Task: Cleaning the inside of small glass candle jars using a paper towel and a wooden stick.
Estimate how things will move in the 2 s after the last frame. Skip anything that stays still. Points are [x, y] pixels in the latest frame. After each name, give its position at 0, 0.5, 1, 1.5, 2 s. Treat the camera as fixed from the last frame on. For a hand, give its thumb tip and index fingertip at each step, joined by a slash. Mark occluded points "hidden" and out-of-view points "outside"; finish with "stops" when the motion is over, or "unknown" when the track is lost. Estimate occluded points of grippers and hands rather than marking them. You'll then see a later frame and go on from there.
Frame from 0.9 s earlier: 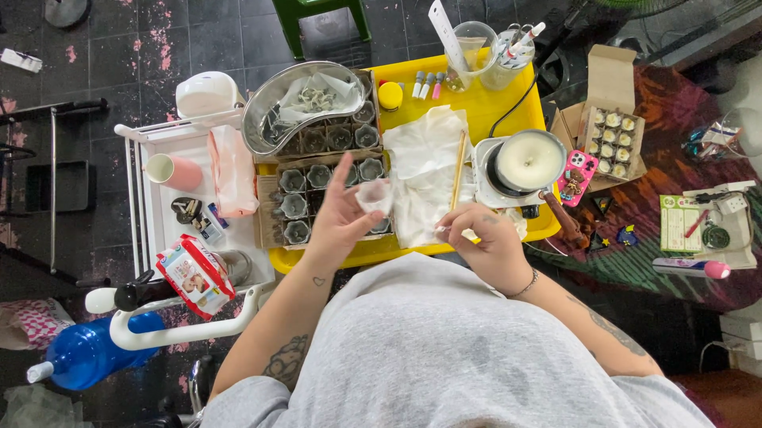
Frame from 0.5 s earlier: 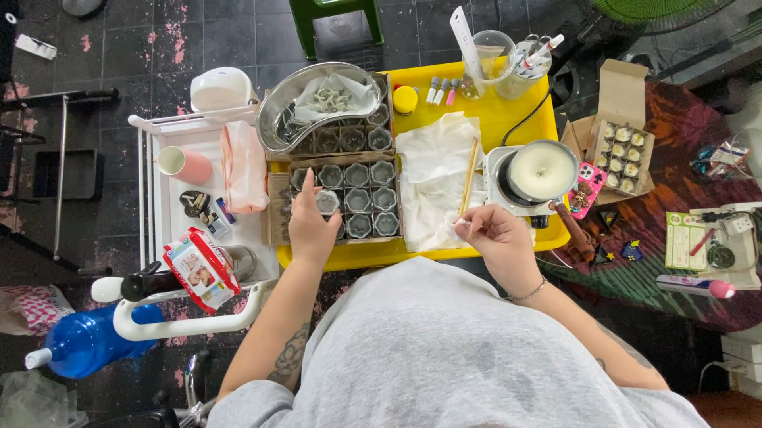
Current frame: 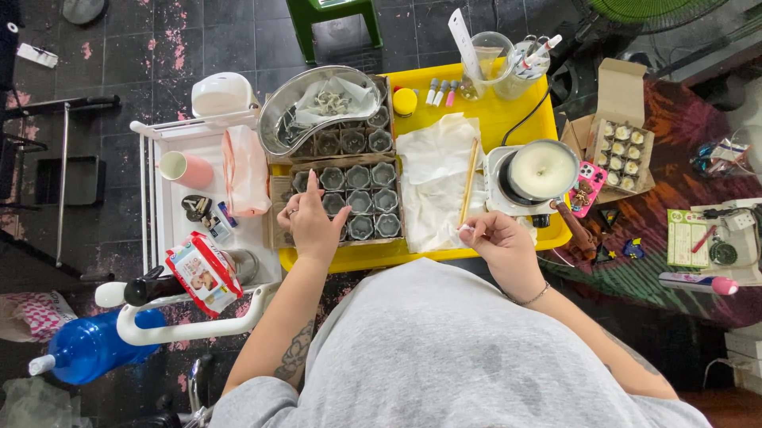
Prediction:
small glass candle jar: hidden hidden [337, 228] [335, 229] [402, 211]
small wad of white paper towel: [466, 228] [469, 224] [469, 223] [473, 224] [473, 214]
left hand: [348, 213]/[311, 173] [351, 208]/[372, 205] [348, 242]/[321, 228] [350, 247]/[321, 230] [398, 213]/[399, 197]
right hand: [467, 234]/[478, 240] [470, 230]/[482, 232] [471, 230]/[481, 232] [475, 229]/[488, 232] [487, 211]/[499, 211]

